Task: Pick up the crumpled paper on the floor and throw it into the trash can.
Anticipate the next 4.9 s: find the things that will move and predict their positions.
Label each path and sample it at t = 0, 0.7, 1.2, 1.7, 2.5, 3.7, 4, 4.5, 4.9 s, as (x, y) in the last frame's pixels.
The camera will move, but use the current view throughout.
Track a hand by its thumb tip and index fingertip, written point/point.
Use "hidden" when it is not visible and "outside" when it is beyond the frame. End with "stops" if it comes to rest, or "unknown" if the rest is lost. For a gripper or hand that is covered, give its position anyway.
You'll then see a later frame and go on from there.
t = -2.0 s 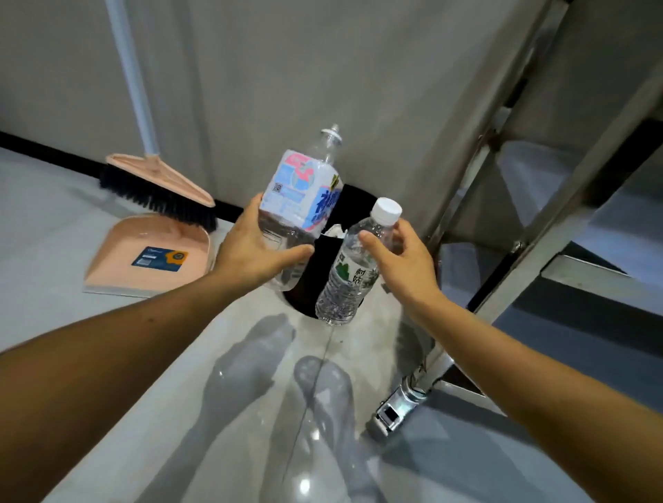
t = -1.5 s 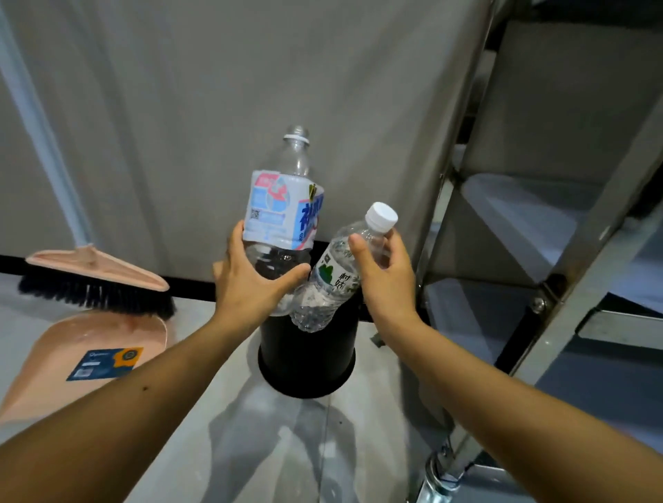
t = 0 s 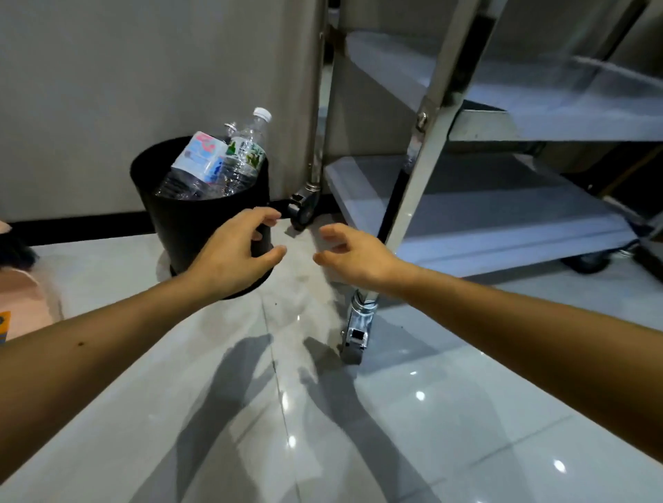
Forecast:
left hand: (285, 248)/(282, 215) outside outside outside outside unknown
right hand: (310, 251)/(314, 225) outside outside outside unknown

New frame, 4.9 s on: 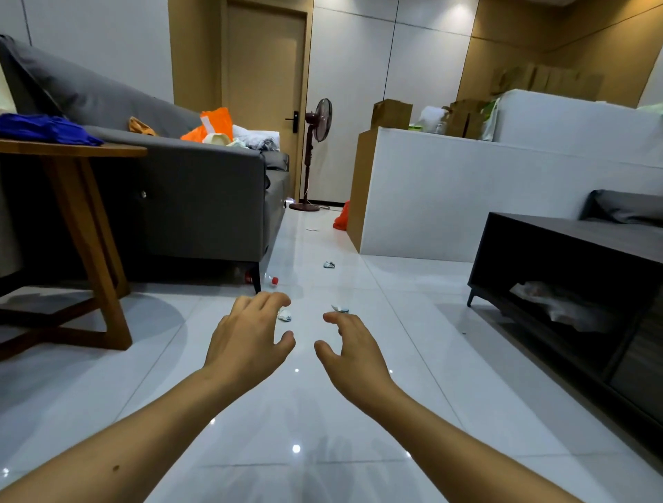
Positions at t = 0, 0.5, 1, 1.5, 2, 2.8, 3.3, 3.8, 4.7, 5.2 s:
crumpled white and blue paper: (284, 316) (284, 316) (284, 316) (284, 316) (284, 316) (284, 316) (289, 312) (289, 305) (157, 139) hidden
crumpled gray and white paper: (340, 309) (340, 309) (340, 309) (340, 309) (340, 309) (340, 309) (340, 309) (334, 315) (209, 146) hidden
left hand: (297, 319)/(291, 286) (318, 322)/(312, 297) (352, 302)/(347, 284) (295, 291)/(293, 278) (290, 305)/(287, 292) (288, 313)/(292, 306) (290, 322)/(289, 317) (287, 308)/(285, 304) (155, 141)/(149, 132) unknown
right hand: (317, 334)/(321, 305) (352, 329)/(354, 307) (413, 316)/(411, 302) (333, 296)/(336, 289) (314, 292)/(319, 287) (318, 297)/(321, 291) (318, 304)/(320, 299) (330, 316)/(329, 315) (203, 153)/(189, 149) unknown

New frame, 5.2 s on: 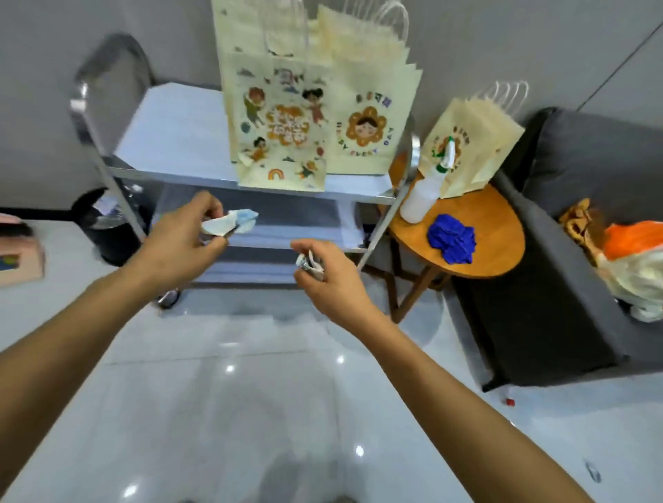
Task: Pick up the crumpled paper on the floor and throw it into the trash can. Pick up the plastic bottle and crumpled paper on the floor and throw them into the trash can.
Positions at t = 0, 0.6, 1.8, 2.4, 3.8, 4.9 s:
crumpled white and blue paper: (230, 223) outside (28, 160) (3, 146) hidden hidden
crumpled gray and white paper: (310, 265) outside (48, 160) hidden hidden hidden
left hand: (226, 233)/(222, 219) outside (32, 163)/(33, 160) (10, 149)/(15, 143) (98, 349)/(139, 339) outside
right hand: (297, 273)/(290, 245) outside (40, 162)/(47, 156) (28, 157)/(51, 150) outside/(137, 479) outside

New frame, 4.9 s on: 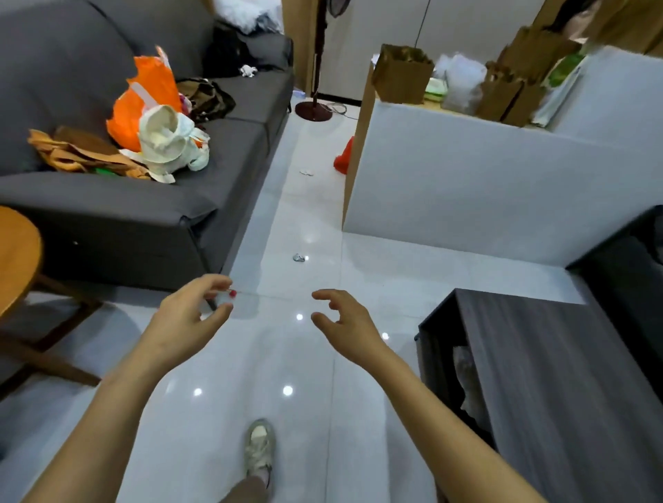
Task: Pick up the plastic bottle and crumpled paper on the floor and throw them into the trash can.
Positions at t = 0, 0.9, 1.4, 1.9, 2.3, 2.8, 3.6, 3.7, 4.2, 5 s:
red-capped bottle with red label: (222, 294) (222, 294) (222, 294) (215, 285) (241, 263) (253, 248) (239, 135) (232, 128) (107, 234) hidden
crumpled white and blue paper: (298, 258) (298, 258) (298, 258) (298, 258) (294, 257) (288, 255) (258, 135) (245, 122) (101, 176) hidden
left hand: (232, 302)/(234, 280) (254, 230)/(254, 224) (247, 284)/(248, 272) (235, 291)/(237, 291) (256, 274)/(261, 266) (265, 259)/(271, 251) (253, 121)/(245, 113) (247, 112)/(235, 102) (120, 191)/(67, 159) unknown
right hand: (312, 310)/(310, 290) (280, 228)/(277, 226) (279, 266)/(275, 261) (277, 270)/(272, 266) (290, 264)/(286, 255) (289, 256)/(287, 254) (261, 138)/(253, 134) (249, 127)/(239, 122) (116, 190)/(89, 187) unknown

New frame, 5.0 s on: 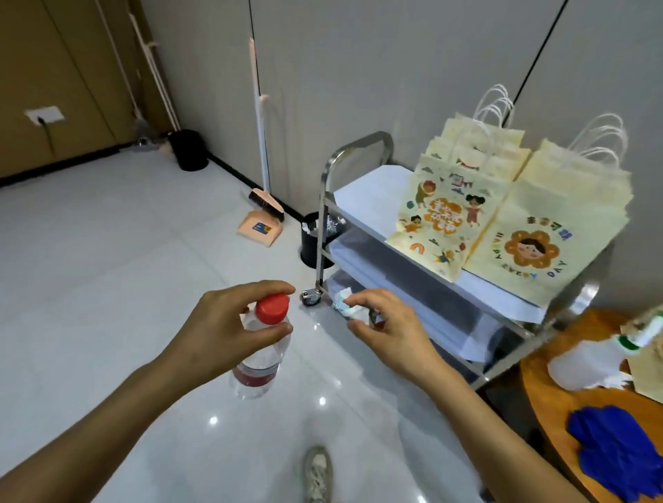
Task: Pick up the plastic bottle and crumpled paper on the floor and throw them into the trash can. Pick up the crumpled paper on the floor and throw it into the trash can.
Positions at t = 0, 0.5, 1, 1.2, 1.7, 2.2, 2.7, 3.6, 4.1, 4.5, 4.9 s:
red-capped bottle with red label: (260, 355) (235, 173) (260, 149) (281, 160) (301, 184) (308, 200) (315, 205) (305, 205) (301, 209) (301, 209) hidden
crumpled white and blue paper: (352, 307) (287, 178) (287, 166) (299, 176) (306, 193) (312, 205) (314, 207) hidden hidden hidden hidden
left hand: (300, 332)/(306, 290) (254, 161)/(253, 147) (265, 136)/(263, 129) (283, 148)/(281, 144) (308, 176)/(307, 172) (319, 193)/(321, 191) (318, 203)/(325, 201) (302, 201)/(309, 199) (294, 128)/(307, 130) (275, 86)/(293, 89) (255, 139)/(269, 130)
right hand: (347, 319)/(341, 302) (286, 188)/(284, 180) (284, 173)/(287, 170) (296, 180)/(300, 178) (304, 194)/(308, 195) (310, 206)/(316, 208) (312, 208)/(319, 209) (302, 204)/(311, 205) (302, 143)/(313, 142) (290, 113)/(305, 110) (243, 164)/(260, 165)

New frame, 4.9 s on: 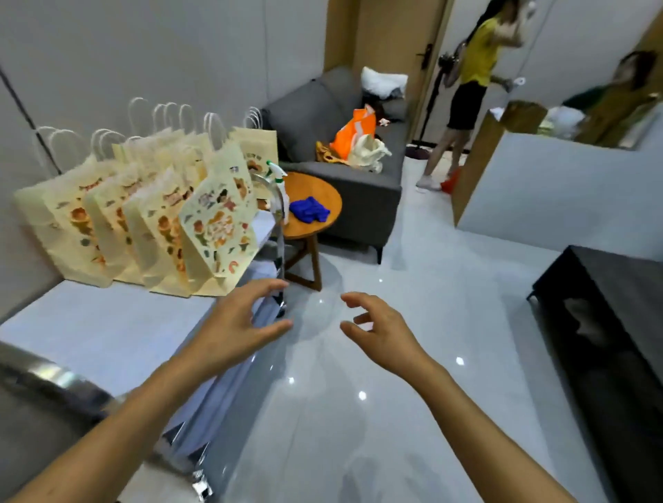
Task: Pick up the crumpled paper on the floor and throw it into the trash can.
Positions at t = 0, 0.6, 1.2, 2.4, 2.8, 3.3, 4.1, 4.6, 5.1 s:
crumpled white and blue paper: hidden hidden hidden (648, 306) (648, 306) (648, 306) (648, 306) (635, 310) outside
crumpled white and blue paper: hidden hidden hidden hidden (599, 294) (599, 294) (599, 294) (599, 293) (662, 281)
left hand: (292, 318)/(293, 282) (469, 201)/(471, 187) (518, 163)/(522, 155) (622, 145)/(629, 143) outside outside (630, 302)/(648, 308) (635, 308)/(637, 310) outside
right hand: (339, 319)/(337, 291) (492, 227)/(491, 217) (545, 187)/(544, 184) (627, 161)/(627, 163) outside outside (600, 286)/(618, 291) (596, 294)/(601, 295) (662, 281)/outside

